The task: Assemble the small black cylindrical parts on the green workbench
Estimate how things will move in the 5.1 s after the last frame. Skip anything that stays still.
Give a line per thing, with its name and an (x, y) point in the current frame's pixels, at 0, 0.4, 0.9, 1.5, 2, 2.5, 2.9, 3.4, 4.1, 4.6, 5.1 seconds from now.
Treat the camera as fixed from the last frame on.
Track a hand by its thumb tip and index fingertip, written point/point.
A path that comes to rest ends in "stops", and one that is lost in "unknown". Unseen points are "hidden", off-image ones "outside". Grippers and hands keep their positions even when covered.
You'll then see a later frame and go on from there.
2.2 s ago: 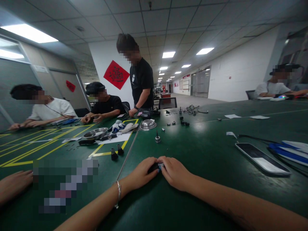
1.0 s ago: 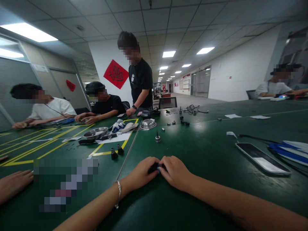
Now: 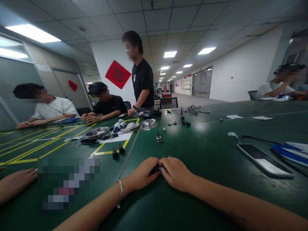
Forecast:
left hand: (158, 174)/(161, 171) (158, 174)/(161, 170) (158, 174)/(160, 170) (157, 174)/(160, 169) (159, 173)/(162, 161) (158, 173)/(163, 163) (158, 174)/(164, 163) (158, 174)/(164, 162) (158, 173)/(164, 162) (158, 173)/(162, 165) (158, 174)/(162, 165)

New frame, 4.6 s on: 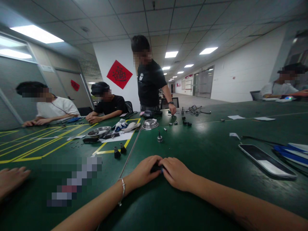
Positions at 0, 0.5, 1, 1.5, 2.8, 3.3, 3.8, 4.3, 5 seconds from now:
left hand: (159, 173)/(163, 165) (159, 173)/(163, 165) (159, 173)/(162, 164) (159, 171)/(161, 158) (159, 170)/(161, 167) stops
right hand: (163, 172)/(159, 167) (163, 172)/(159, 167) (163, 171)/(159, 167) (162, 171)/(161, 168) (164, 169)/(160, 165) (164, 170)/(160, 165) (163, 168)/(164, 166) (163, 167)/(165, 169) (163, 167)/(166, 169)

